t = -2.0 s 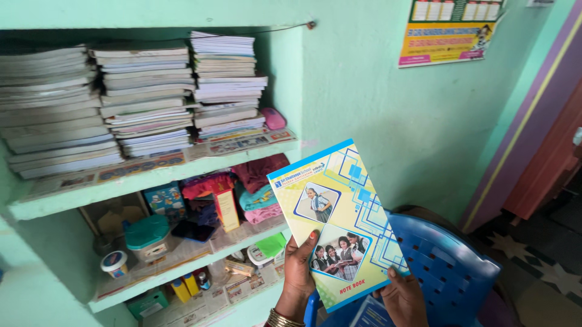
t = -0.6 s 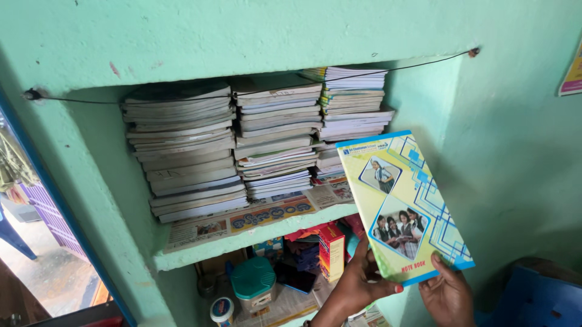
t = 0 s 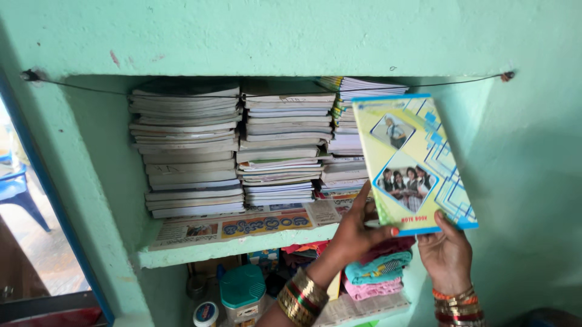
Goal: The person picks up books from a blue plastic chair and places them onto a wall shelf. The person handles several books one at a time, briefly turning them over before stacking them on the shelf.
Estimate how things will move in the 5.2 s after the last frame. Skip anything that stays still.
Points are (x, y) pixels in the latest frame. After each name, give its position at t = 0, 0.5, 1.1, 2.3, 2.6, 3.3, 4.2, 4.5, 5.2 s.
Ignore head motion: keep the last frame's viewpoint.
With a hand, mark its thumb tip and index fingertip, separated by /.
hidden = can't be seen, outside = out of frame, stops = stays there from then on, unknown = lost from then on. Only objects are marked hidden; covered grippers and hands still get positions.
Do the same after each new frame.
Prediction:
yellow and blue notebook with schoolgirl photos: (412, 163) (417, 133) (442, 135) (443, 123) (426, 113) (428, 97) (406, 86) (404, 88) (395, 81)
left hand: (396, 233)/(370, 179) (406, 188)/(380, 146) (432, 188)/(407, 142) (424, 165)/(410, 126) (409, 143)/(389, 116) (409, 101)/(402, 86) (388, 145)/(389, 104) (368, 154)/(369, 110) (349, 140)/(364, 105)
right hand: (440, 216)/(441, 206) (440, 175)/(439, 166) (465, 179)/(463, 169) (476, 158)/(475, 148) (459, 135)/(456, 128) (467, 101)/(435, 107) (400, 120)/(414, 85) (398, 119)/(410, 93) (392, 116)/(396, 84)

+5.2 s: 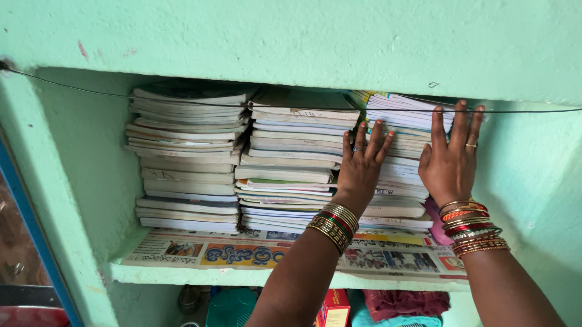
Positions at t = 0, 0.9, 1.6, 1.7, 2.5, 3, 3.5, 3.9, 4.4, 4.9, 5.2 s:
yellow and blue notebook with schoolgirl photos: (436, 103) (418, 100) (416, 98) (416, 98) (414, 97) (408, 96) stops
left hand: (368, 170)/(392, 130) (369, 170)/(390, 130) (367, 170)/(390, 130) (367, 170)/(391, 129) (369, 170)/(392, 131) (368, 170)/(392, 129) (366, 170)/(390, 129) (366, 170)/(388, 128) (365, 169)/(388, 131) (397, 186)/(385, 143) (366, 191)/(368, 168)
right hand: (427, 147)/(437, 106) (426, 143)/(415, 101) (442, 124)/(465, 99) (438, 127)/(455, 103) (425, 131)/(450, 109) (470, 115)/(455, 113) (453, 108)/(440, 107) (457, 102)/(437, 103) (472, 121)/(448, 118) (478, 168)/(445, 151) (471, 194)/(431, 171)

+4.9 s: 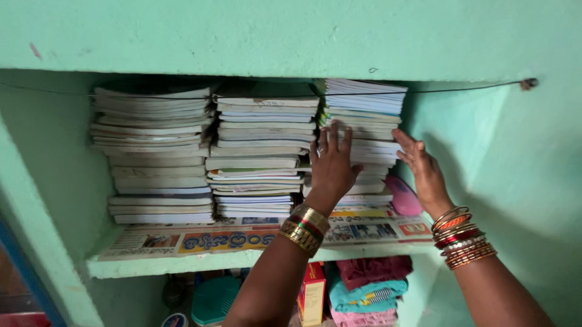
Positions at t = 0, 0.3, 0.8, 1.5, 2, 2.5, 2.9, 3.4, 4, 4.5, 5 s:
left hand: (361, 166)/(347, 127) (329, 170)/(332, 150) (268, 225)/(319, 204) (318, 317)/(376, 311) outside outside outside outside outside outside outside
right hand: (422, 143)/(398, 130) (414, 165)/(385, 148) (407, 266)/(378, 224) outside outside outside outside outside outside outside outside

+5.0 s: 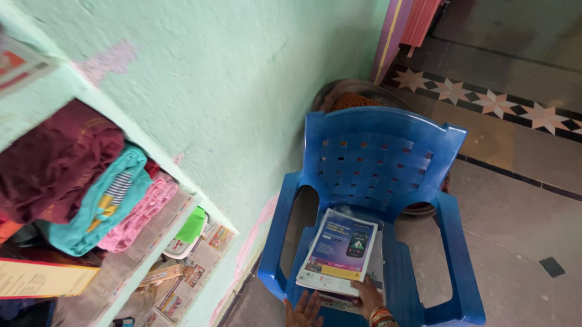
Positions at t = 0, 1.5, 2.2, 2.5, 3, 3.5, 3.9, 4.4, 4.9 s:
Classmate notebook with Chicago cover: (339, 253) (365, 326) hidden hidden hidden hidden hidden hidden hidden
left hand: (282, 291)/(310, 283) (284, 322)/(290, 288) unknown
right hand: (350, 277)/(355, 271) (421, 301)/(403, 257) outside/(399, 299) outside outside unknown

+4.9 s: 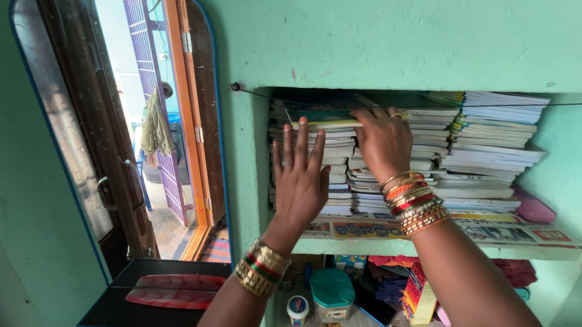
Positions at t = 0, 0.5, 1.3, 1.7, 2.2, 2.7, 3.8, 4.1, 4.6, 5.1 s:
Classmate notebook with Chicago cover: (332, 116) (326, 110) (313, 99) (313, 101) (311, 99) (311, 99) (311, 99) (311, 99) hidden hidden
left hand: (324, 164)/(319, 127) (307, 151)/(299, 112) (303, 147)/(294, 96) (302, 147)/(291, 97) (302, 146)/(296, 108) (314, 191)/(316, 168) (329, 269)/(369, 255) (374, 291)/(420, 282) outside outside
right hand: (359, 127)/(355, 114) (362, 150)/(347, 124) (323, 143)/(335, 110) (326, 146)/(335, 115) (342, 173)/(348, 142) (338, 208)/(348, 171) (463, 314)/(423, 273) outside/(480, 306) outside outside

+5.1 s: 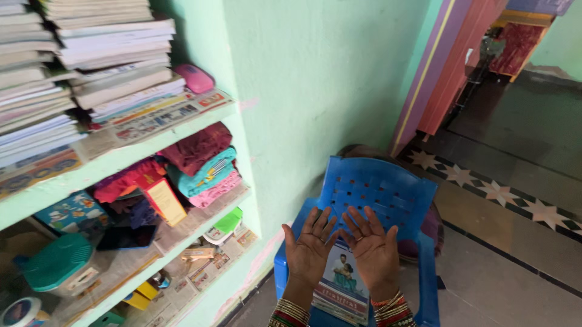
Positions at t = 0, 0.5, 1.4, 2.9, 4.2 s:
Telugu notebook with man and child on cover: (344, 280) (344, 280) (344, 280) (343, 265) (349, 258)
left hand: (282, 224)/(318, 208) (310, 230)/(340, 220) (310, 254)/(333, 250) (297, 273)/(318, 270) (289, 270)/(309, 269)
right hand: (397, 227)/(365, 208) (423, 233)/(394, 217) (406, 264)/(389, 257) (352, 287)/(352, 293) (362, 268)/(363, 269)

